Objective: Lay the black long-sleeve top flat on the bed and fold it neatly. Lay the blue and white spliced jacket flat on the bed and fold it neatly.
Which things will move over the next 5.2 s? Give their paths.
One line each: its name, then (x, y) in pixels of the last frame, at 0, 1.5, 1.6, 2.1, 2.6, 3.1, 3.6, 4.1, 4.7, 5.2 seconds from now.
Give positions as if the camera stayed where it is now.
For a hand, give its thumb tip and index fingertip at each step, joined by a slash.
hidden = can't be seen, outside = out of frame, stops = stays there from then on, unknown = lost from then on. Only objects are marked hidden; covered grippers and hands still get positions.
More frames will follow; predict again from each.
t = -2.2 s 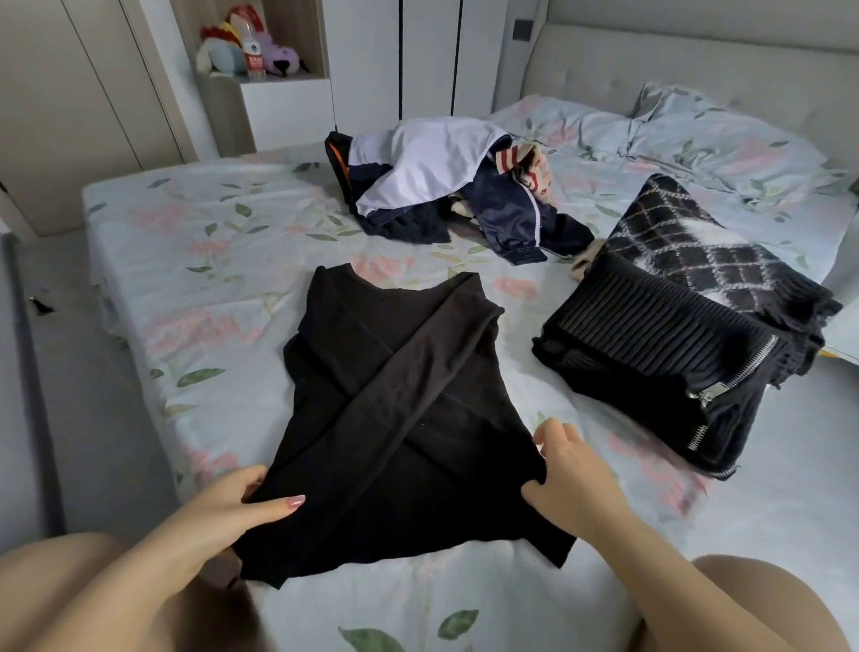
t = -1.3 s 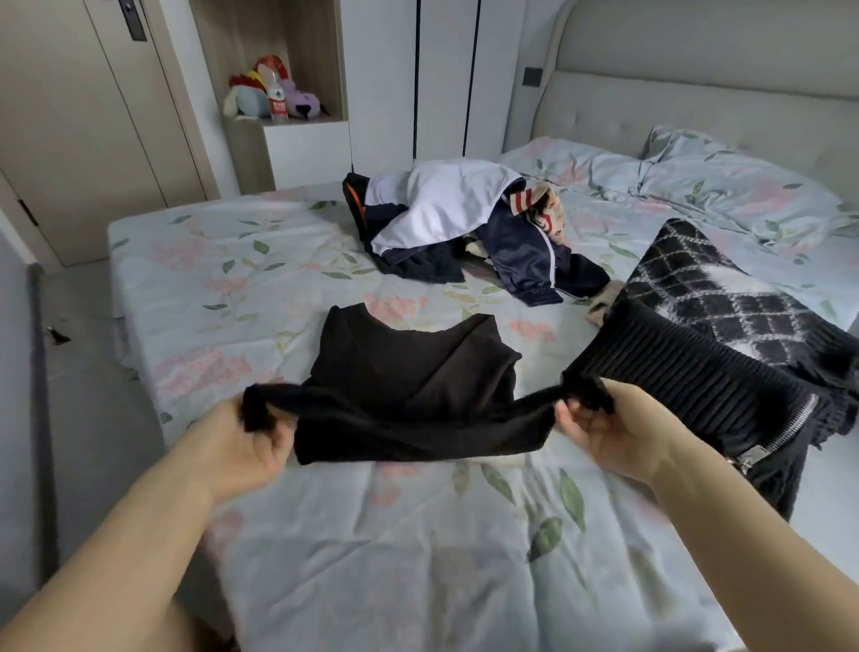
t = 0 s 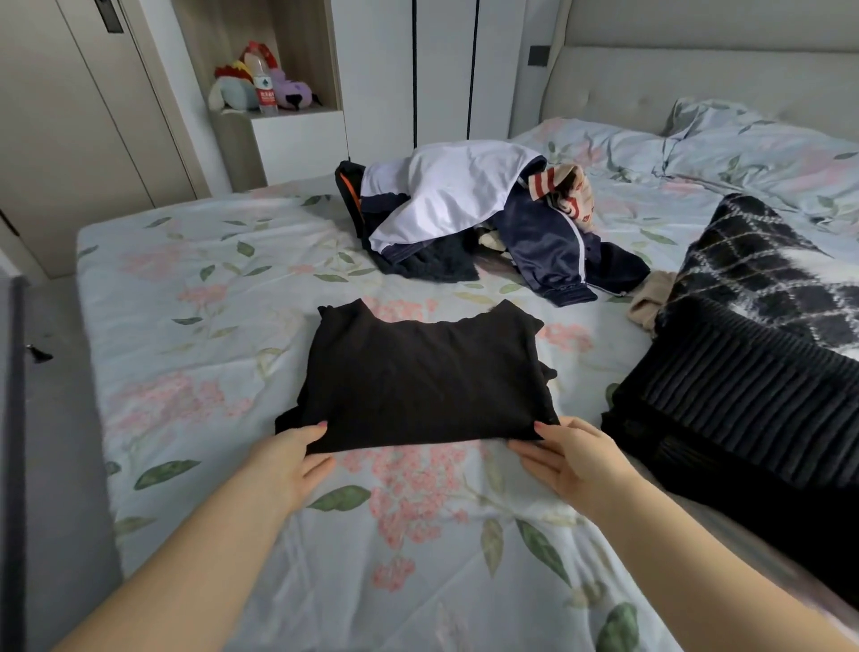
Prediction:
black long-sleeve top: (423, 383) (423, 400) (425, 401) (426, 397) (453, 366) (798, 295) (835, 376) outside (837, 364) (837, 364)
left hand: (331, 431)/(323, 421) (380, 408)/(372, 433) (378, 403)/(362, 421) (345, 371)/(342, 385) (351, 348)/(362, 350) (612, 237)/(615, 242) (692, 311)/(675, 317) (659, 322)/(632, 342) (409, 395)/(416, 433) (313, 336)/(309, 364)
right hand: (532, 430)/(540, 431) (560, 432)/(560, 456) (557, 427)/(548, 442) (533, 388)/(529, 404) (586, 362)/(568, 350) outside outside outside (723, 386)/(781, 449) (512, 318)/(542, 344)

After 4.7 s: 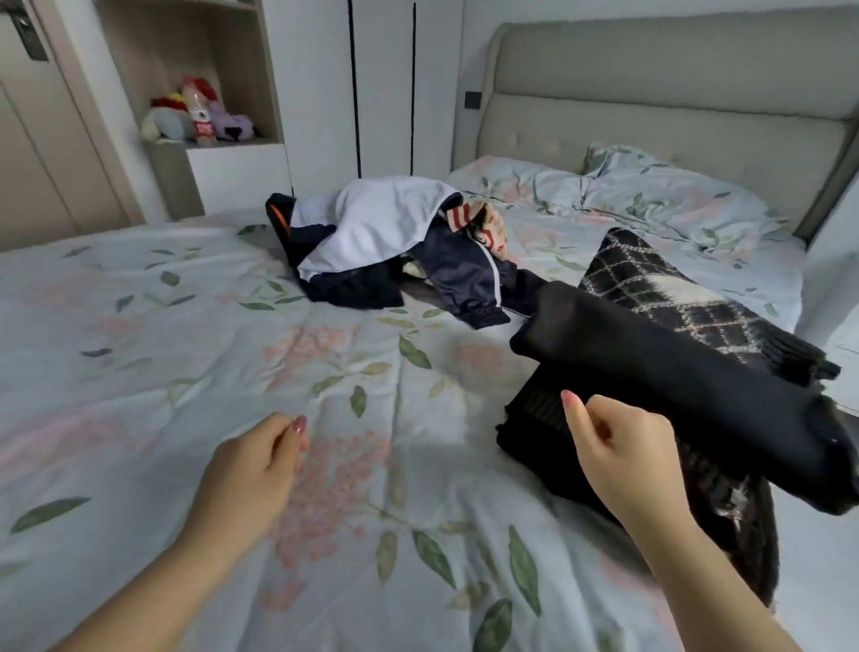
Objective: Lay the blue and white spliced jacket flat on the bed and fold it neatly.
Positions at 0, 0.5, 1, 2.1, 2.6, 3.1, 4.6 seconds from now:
navy and white zip jacket: (389, 231) (389, 231) (394, 230) (333, 328) (362, 388) (361, 415) (346, 450)
left hand: (297, 419)/(302, 455) (199, 366)/(195, 394) (182, 355)/(189, 388) (346, 436)/(355, 437) (382, 475)/(394, 526) (349, 456)/(372, 449) (236, 365)/(256, 405)
right hand: (566, 395)/(607, 446) (415, 343)/(439, 365) (455, 324)/(468, 326) (399, 493)/(370, 532) (409, 476)/(396, 479) (451, 445)/(416, 491) (406, 553)/(373, 500)

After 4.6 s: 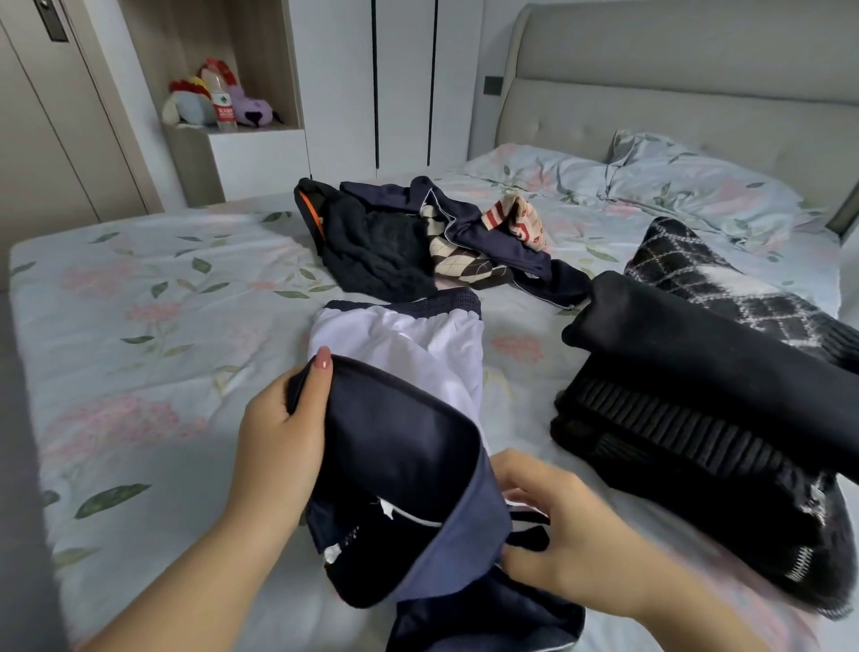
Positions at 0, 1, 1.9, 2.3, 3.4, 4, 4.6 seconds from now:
navy and white zip jacket: (409, 437) (456, 435) hidden (393, 118) (372, 406) (347, 481) (327, 500)
left hand: (321, 350)/(332, 391) (389, 445)/(414, 421) unknown
right hand: (496, 542)/(463, 488) (582, 403)/(541, 418) unknown

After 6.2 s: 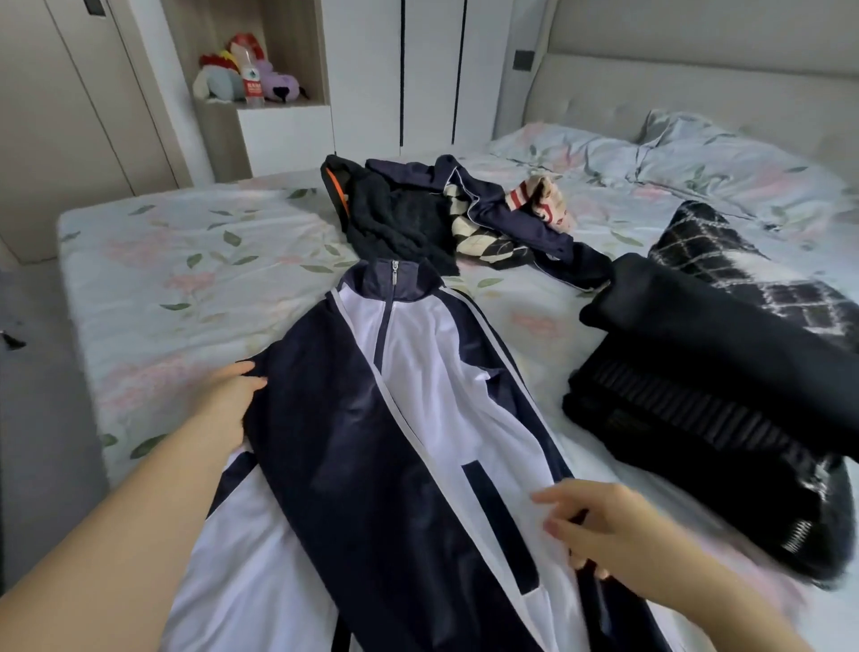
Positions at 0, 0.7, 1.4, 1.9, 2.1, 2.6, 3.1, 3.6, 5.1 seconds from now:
navy and white zip jacket: (396, 470) (423, 491) (382, 470) (377, 479) (374, 473) (382, 456) (386, 457) (383, 458) (367, 518)
left hand: (262, 382)/(254, 363) (418, 436)/(423, 425) (336, 417)/(340, 425) (345, 453)/(324, 448) (348, 445)/(330, 444) (310, 436)/(301, 444) (341, 464)/(318, 444) (315, 573)/(299, 547) outside/(145, 596)
right hand: (538, 532)/(520, 510) (610, 501)/(593, 493) (513, 558)/outside (467, 478)/(486, 456) (459, 448)/(480, 405) (547, 403)/(549, 388) (530, 359)/(530, 365) (513, 344)/(521, 359) outside/(537, 636)

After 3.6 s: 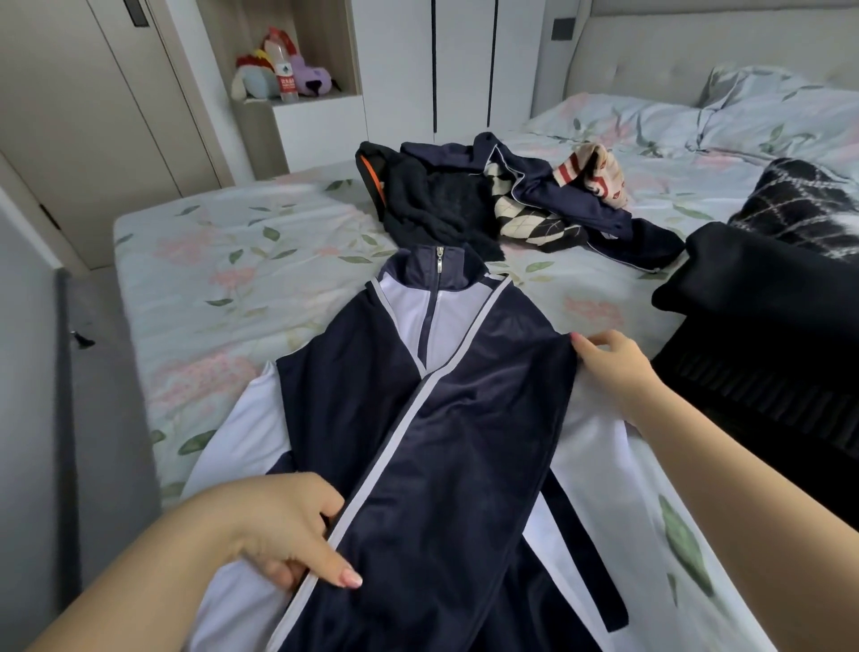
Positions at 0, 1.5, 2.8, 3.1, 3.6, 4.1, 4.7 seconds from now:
navy and white zip jacket: (429, 457) (416, 527) (438, 295) (428, 313) (431, 319) (432, 443) (435, 392)
left hand: (361, 587)/(344, 556) outside/(189, 601) (253, 121)/(282, 160) (339, 372)/(332, 382) (332, 367)/(319, 366) (218, 522)/(225, 492) (384, 448)/(401, 454)
right hand: (571, 331)/(579, 348) outside (615, 137)/(605, 176) (578, 355)/(576, 369) (542, 361)/(559, 375) (660, 498)/(663, 510) (604, 432)/(586, 441)

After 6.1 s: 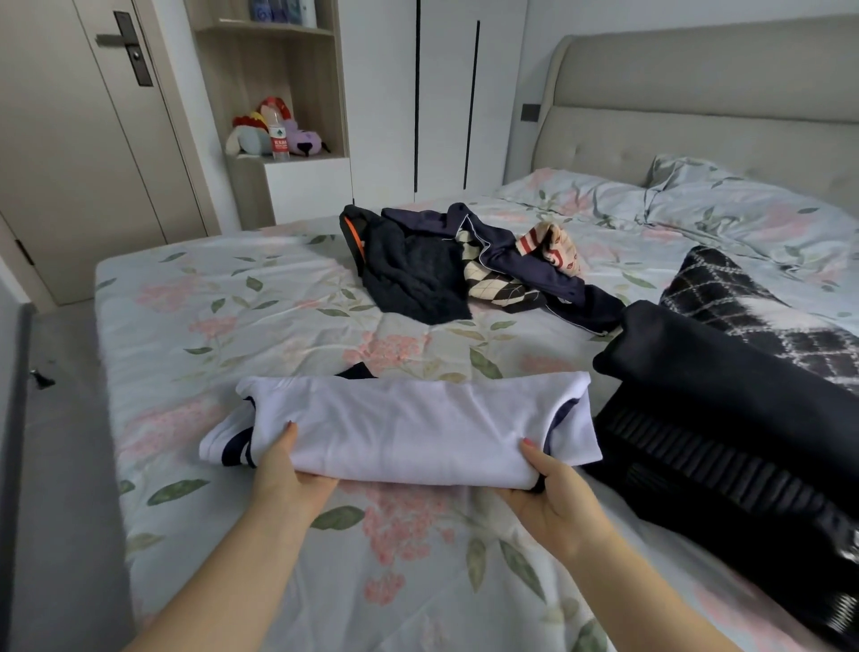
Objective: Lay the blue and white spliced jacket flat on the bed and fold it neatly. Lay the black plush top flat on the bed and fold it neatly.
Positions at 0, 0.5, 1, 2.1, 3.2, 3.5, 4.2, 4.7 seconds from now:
navy and white zip jacket: (409, 430) (445, 336) (743, 295) (704, 369) stops
black plush top: (416, 276) (416, 276) (416, 276) (416, 276) (408, 275) (390, 284) (474, 469) (492, 440)
left hand: (305, 412)/(316, 411) (325, 312)/(347, 307) (683, 195)/(697, 197) (479, 380)/(489, 414) (287, 350)/(298, 373) (307, 350)/(315, 379) (407, 437)/(410, 396) (388, 406)/(367, 403)
right hand: (515, 442)/(505, 426) (602, 349)/(586, 329) outside (811, 468)/outside (435, 317)/(430, 317) (405, 315)/(401, 334) (548, 461)/(530, 505) (583, 423)/(597, 372)

